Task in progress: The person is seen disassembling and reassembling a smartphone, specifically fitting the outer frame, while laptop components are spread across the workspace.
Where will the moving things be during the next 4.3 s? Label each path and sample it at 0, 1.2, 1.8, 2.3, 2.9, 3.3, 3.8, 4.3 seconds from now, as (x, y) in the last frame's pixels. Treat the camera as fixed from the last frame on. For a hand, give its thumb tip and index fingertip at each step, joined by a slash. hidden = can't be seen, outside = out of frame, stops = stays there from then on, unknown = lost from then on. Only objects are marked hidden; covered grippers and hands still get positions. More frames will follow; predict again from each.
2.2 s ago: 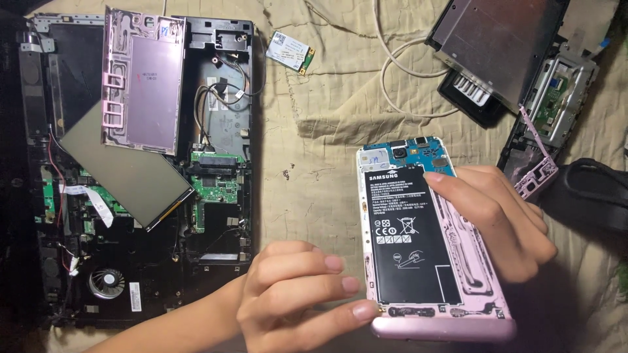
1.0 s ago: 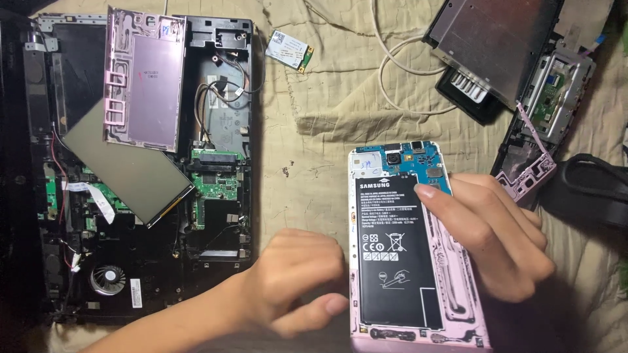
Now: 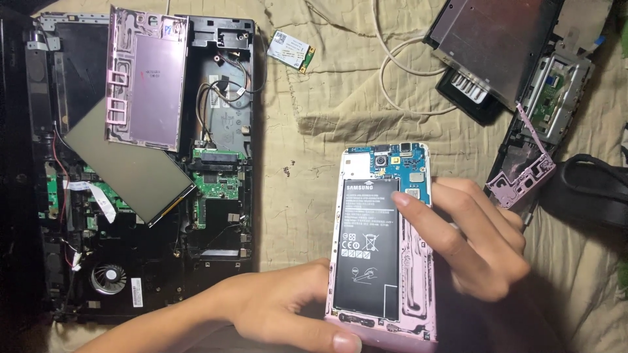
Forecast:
opened pink Samsung smartphone: (384, 247) (351, 185) (394, 240) (379, 320) (373, 323) stops
small white screwdriver: hidden (427, 252) (470, 245) (452, 290) (459, 307) hidden hidden hidden
left hand: (353, 341)/(371, 338) (356, 277)/(339, 285) (363, 275)/(374, 250) (378, 283)/(393, 258) (374, 281)/(395, 262) (371, 274)/(392, 260) (369, 272)/(388, 258) (365, 269)/(388, 258)
right hand: (418, 220)/(397, 195) (416, 218)/(396, 193) (417, 265)/(449, 179) (440, 316)/(391, 247) (438, 338)/(400, 263) (423, 316)/(400, 267) (432, 316)/(392, 262) (422, 306)/(390, 261)

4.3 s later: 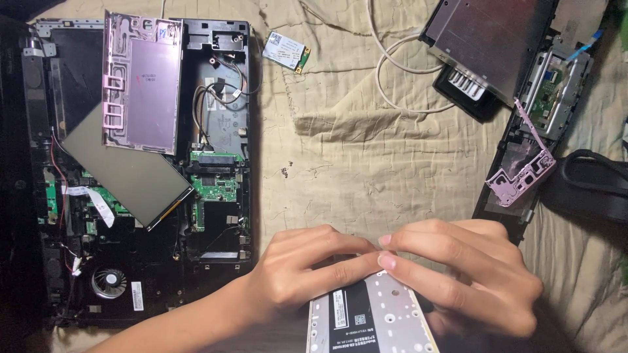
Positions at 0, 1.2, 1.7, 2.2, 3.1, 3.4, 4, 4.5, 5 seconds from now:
opened pink Samsung smartphone: (368, 320) (366, 320) (377, 315) (392, 307) (400, 297) (399, 298) (410, 297) (410, 291) (416, 267)
small white screwdriver: hidden hidden hidden hidden hidden (465, 270) (474, 266) (476, 263) hidden
left hand: (362, 267)/(384, 256) (362, 267)/(381, 256) (364, 267)/(380, 253) (363, 267)/(381, 249) (359, 265)/(377, 247) (359, 266)/(374, 246) (358, 261)/(376, 244) (360, 261)/(378, 243) (356, 255)/(376, 242)
right hand: (417, 303)/(385, 259) (418, 314)/(390, 266) (406, 274)/(392, 259) (421, 282)/(399, 256) (417, 274)/(395, 250) (424, 284)/(392, 270) (422, 278)/(404, 279) (437, 273)/(404, 278) (505, 268)/(401, 259)

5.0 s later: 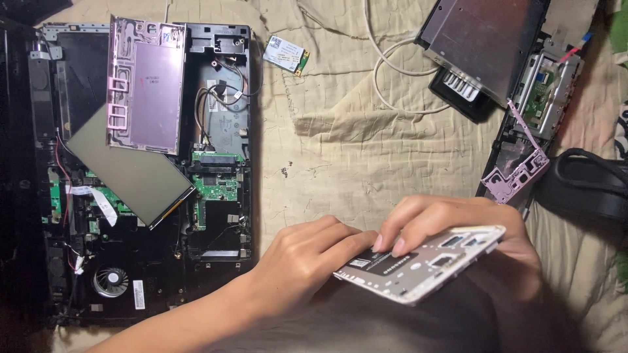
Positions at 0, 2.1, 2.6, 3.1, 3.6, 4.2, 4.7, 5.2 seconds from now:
opened pink Samsung smartphone: (412, 263) (348, 246) (346, 254) (352, 269) (365, 272) (363, 262) (360, 260) (347, 261)
pink plastic phone frame piece: (516, 172) (516, 172) (516, 172) (516, 172) (513, 185) (511, 176) (510, 168) (506, 170)
left hand: (354, 253)/(373, 240) (357, 307)/(344, 244) (361, 318)/(344, 251) (361, 309)/(350, 268) (370, 309)/(362, 269) (366, 297)/(360, 260) (362, 294)/(356, 257) (352, 284)/(354, 242)

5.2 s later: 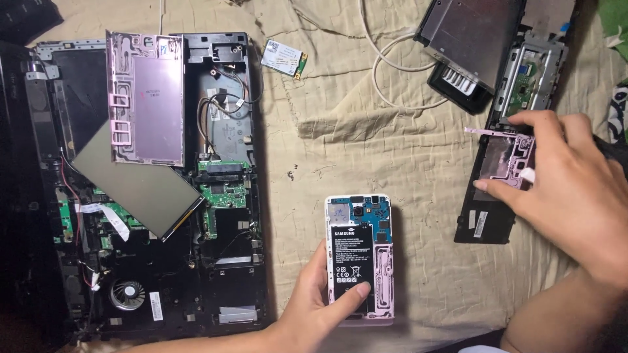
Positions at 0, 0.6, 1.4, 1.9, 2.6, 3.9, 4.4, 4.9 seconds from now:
opened pink Samsung smartphone: (360, 260) (360, 258) (372, 256) (370, 262) (371, 262) (392, 306) (393, 305) (394, 299)
pink plastic phone frame piece: (512, 160) (518, 156) (440, 194) (368, 211) (366, 212) (374, 282) (373, 280) (376, 274)
small white screwdriver: hidden hidden (518, 227) (412, 207) (405, 207) (408, 254) (405, 259) (428, 252)
left hand: (368, 283)/(365, 240) (367, 282)/(365, 241) (373, 287)/(374, 253) (348, 264)/(372, 235) (353, 271)/(373, 242) (351, 281)/(360, 281) (356, 280)/(367, 277) (351, 274)/(366, 273)
right hand: (481, 185)/(518, 121) (495, 186)/(534, 114) (434, 209)/(441, 166) (368, 220)/(355, 193) (366, 213)/(357, 195) (369, 279)/(364, 273) (367, 276)/(367, 277) (385, 272)/(405, 273)

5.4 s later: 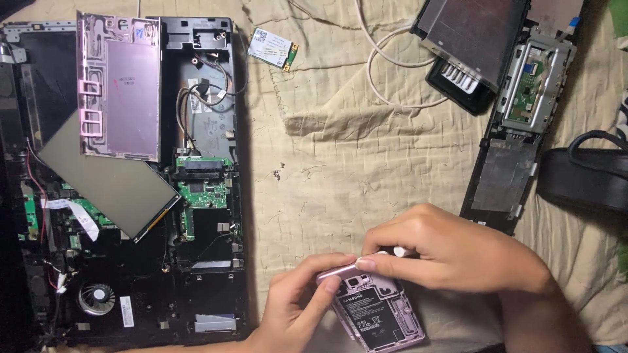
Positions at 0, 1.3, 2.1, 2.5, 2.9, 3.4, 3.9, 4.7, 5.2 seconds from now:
opened pink Samsung smartphone: (375, 306) (371, 298) (354, 241) (347, 233) (348, 236) (349, 236) (350, 234) (350, 241) (358, 248)
pink plastic phone frame piece: (355, 278) (356, 267) (354, 196) (339, 183) (342, 186) (343, 185) (344, 184) (344, 191) (358, 211)
small white screwdriver: (400, 252) (411, 247) (432, 191) (404, 185) (392, 191) (391, 198) (398, 199) (395, 190) (433, 196)
left hand: (334, 280)/(351, 261) (330, 270)/(352, 258) (327, 269)/(343, 268) (326, 265)/(336, 237) (321, 260)/(337, 238) (314, 257)/(337, 233) (313, 254)/(337, 232) (325, 266)/(339, 242) (327, 282)/(338, 251)
right hand: (359, 271)/(369, 282) (372, 259)/(375, 266) (386, 193)/(370, 195) (360, 209)/(357, 149) (355, 217)/(357, 167) (352, 215)/(356, 165) (354, 217)/(359, 163) (361, 219)/(354, 174) (386, 193)/(361, 188)

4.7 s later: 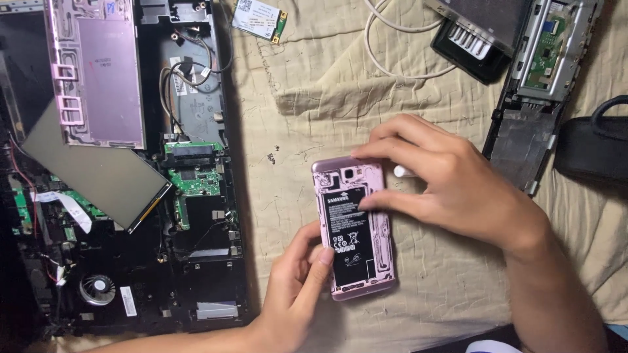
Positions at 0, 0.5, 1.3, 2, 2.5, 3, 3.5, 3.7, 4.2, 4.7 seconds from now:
opened pink Samsung smartphone: (354, 227) (362, 235) (358, 227) (355, 233) (353, 283) (347, 278) (347, 284) (347, 288) (337, 280) (346, 243)
pink plastic phone frame piece: (346, 175) (361, 196) (361, 185) (355, 191) (348, 257) (343, 248) (347, 266) (345, 272) (336, 254) (350, 218)
small white screwdriver: (401, 172) (444, 177) (440, 165) (433, 169) (450, 238) (397, 241) (415, 256) (411, 267) (402, 245) (432, 213)
left hand: (329, 253)/(343, 228) (331, 270)/(342, 238) (330, 265)/(323, 212) (327, 266)/(323, 217) (322, 270)/(333, 254) (315, 260)/(324, 252) (324, 280)/(330, 261) (337, 291)/(334, 259) (322, 257)/(324, 249) (313, 244)/(321, 234)
right hand: (365, 204)/(356, 156) (391, 176)/(364, 171) (379, 174)/(371, 165) (370, 187)/(362, 169) (363, 257)/(367, 239) (344, 260)/(346, 251) (350, 271)/(361, 274) (345, 281)/(355, 278) (354, 250)/(369, 264) (389, 213)/(383, 228)

